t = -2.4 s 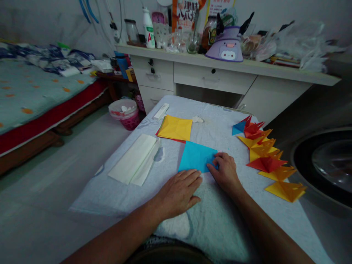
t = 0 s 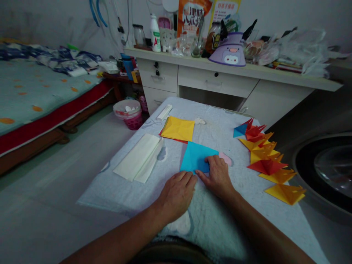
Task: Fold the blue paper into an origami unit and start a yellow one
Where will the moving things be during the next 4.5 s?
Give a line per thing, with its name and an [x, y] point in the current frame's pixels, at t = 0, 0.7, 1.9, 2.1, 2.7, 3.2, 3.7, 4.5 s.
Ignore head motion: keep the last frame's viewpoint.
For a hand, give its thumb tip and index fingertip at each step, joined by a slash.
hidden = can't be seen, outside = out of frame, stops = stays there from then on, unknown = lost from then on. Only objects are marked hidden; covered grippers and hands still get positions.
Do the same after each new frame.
blue origami paper: [199, 157] [199, 158] [198, 157] [199, 158] [199, 158] [199, 159] [201, 153] [207, 154]
left hand: [194, 189]/[197, 182] [195, 188]/[198, 176] [192, 187]/[197, 177] [193, 187]/[198, 177] [193, 187]/[198, 176] [191, 186]/[198, 181] [207, 172]/[215, 162] [190, 174]/[194, 177]
right hand: [197, 170]/[204, 162] [211, 167]/[219, 151] [209, 163]/[211, 165] [209, 163]/[212, 167] [218, 162]/[215, 159] [213, 166]/[214, 167] [215, 170]/[215, 170] [225, 169]/[221, 165]

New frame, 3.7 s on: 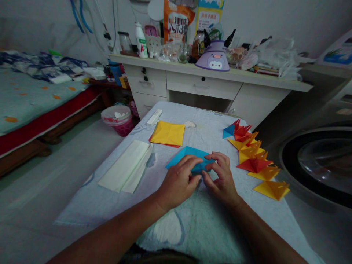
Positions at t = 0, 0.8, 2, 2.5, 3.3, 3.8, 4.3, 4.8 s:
blue origami paper: [190, 156] [197, 157] [188, 166] stops
left hand: [196, 175]/[204, 164] [180, 179]/[184, 182] [174, 181]/[173, 184] [176, 187]/[177, 185] [175, 178]/[174, 181] [173, 179]/[172, 181] [183, 191]/[190, 185] [193, 205]/[193, 182]
right hand: [205, 172]/[205, 172] [215, 170]/[210, 167] [197, 179]/[201, 180] [201, 191]/[202, 185] [199, 176]/[204, 180] stops

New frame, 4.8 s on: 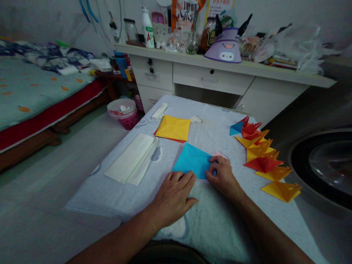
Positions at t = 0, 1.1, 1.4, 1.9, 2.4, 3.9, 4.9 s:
left hand: [197, 201]/[198, 178] [198, 199]/[197, 178] [195, 199]/[195, 178] [179, 201]/[180, 180] [175, 198]/[171, 181] [179, 192]/[184, 175] [186, 194]/[186, 177]
right hand: [206, 172]/[209, 175] [200, 176]/[195, 177] [201, 178]/[195, 178] [200, 179]/[196, 178] [192, 193]/[186, 176] [185, 202]/[184, 175] [188, 202]/[185, 176]

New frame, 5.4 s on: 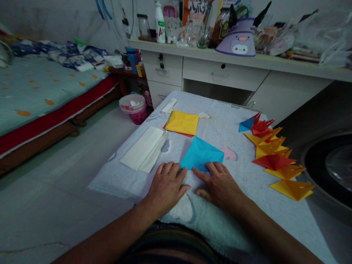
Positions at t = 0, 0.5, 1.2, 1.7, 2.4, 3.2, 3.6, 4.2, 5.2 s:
left hand: [189, 186]/[188, 171] [185, 186]/[185, 170] [193, 186]/[192, 168] [189, 188]/[187, 170] [188, 188]/[184, 172] [185, 186]/[181, 175] [187, 189]/[183, 171] [184, 186]/[179, 176] [188, 185]/[190, 171]
right hand: [195, 192]/[193, 170] [196, 191]/[194, 170] [195, 192]/[193, 169] [195, 191]/[194, 169] [196, 191]/[194, 169] [196, 191]/[194, 170] [196, 190]/[194, 170] [196, 191]/[194, 169] [205, 179]/[200, 167]

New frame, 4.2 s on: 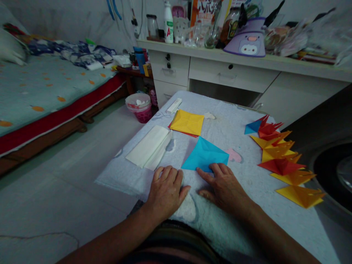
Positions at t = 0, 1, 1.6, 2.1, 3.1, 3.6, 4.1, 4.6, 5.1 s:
blue origami paper: [205, 155] [205, 155] [205, 156] [206, 157] [203, 154] [211, 156] [216, 156] [209, 161] [208, 159]
left hand: [187, 186]/[183, 175] [192, 185]/[194, 171] [193, 186]/[196, 171] [192, 185]/[195, 171] [204, 171]/[213, 162] [193, 175]/[205, 173] [193, 163]/[200, 166] [192, 170]/[199, 166] [190, 169]/[192, 170]
right hand: [199, 191]/[198, 170] [209, 180]/[204, 168] [212, 192]/[207, 174] [229, 194]/[223, 176] [221, 173]/[221, 172] [227, 172]/[222, 163] [224, 177]/[219, 176] [217, 182]/[209, 177] [218, 176]/[217, 177]

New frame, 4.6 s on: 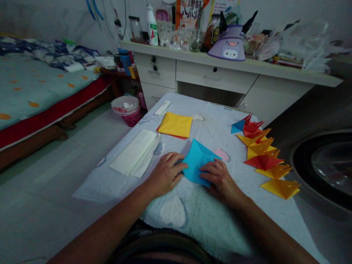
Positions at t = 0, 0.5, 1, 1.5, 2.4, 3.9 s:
left hand: [181, 173]/[188, 168] [180, 172]/[182, 173] [181, 168]/[180, 170] [181, 168]/[182, 166] [194, 193]/[202, 179] [173, 184]/[173, 176]
right hand: [207, 183]/[198, 179] [207, 177]/[206, 178] [208, 172]/[213, 179] [209, 171]/[213, 176] [209, 170]/[213, 174] [191, 193]/[186, 174]

